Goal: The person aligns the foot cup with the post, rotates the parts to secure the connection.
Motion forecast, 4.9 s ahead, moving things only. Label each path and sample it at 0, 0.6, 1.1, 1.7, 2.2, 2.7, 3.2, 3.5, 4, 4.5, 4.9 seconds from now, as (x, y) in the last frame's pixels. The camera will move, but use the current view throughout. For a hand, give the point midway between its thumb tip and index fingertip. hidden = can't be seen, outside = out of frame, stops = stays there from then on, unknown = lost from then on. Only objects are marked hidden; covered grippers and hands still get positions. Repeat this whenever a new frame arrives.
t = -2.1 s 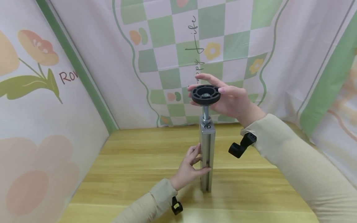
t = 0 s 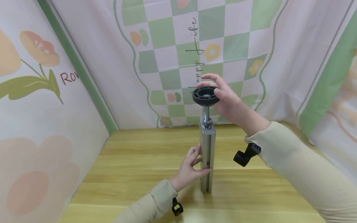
right hand: (213, 83) (216, 86) (217, 87) (216, 89) (213, 94) (214, 95) (215, 83) (217, 86) (216, 88) (218, 89) (214, 93)

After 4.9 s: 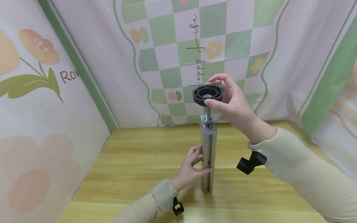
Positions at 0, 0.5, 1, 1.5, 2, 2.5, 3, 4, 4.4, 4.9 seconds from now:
right hand: (215, 92) (212, 93) (216, 83) (216, 86) (216, 89) (215, 91) (211, 93) (212, 80) (208, 87) (215, 87)

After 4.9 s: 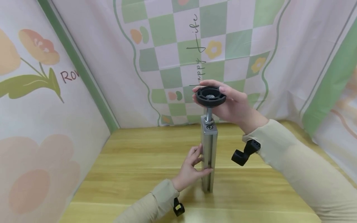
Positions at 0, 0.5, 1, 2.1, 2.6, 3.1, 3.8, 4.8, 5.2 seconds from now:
right hand: (216, 88) (213, 88) (210, 92) (213, 84) (213, 88) (212, 90) (208, 94) (214, 86) (218, 89)

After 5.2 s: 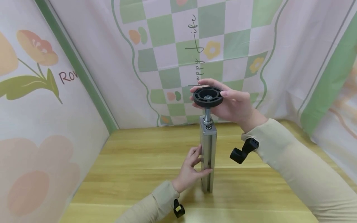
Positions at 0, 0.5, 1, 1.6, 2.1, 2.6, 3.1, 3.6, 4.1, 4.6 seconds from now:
right hand: (217, 89) (215, 90) (210, 93) (212, 90) (209, 86) (215, 90) (209, 93) (208, 97) (206, 96) (214, 83)

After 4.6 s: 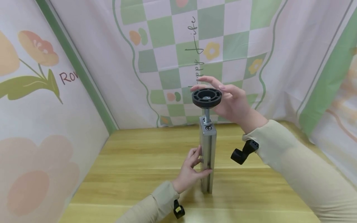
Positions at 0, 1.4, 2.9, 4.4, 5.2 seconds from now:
right hand: (214, 84) (210, 92) (212, 90) (208, 94) (209, 80)

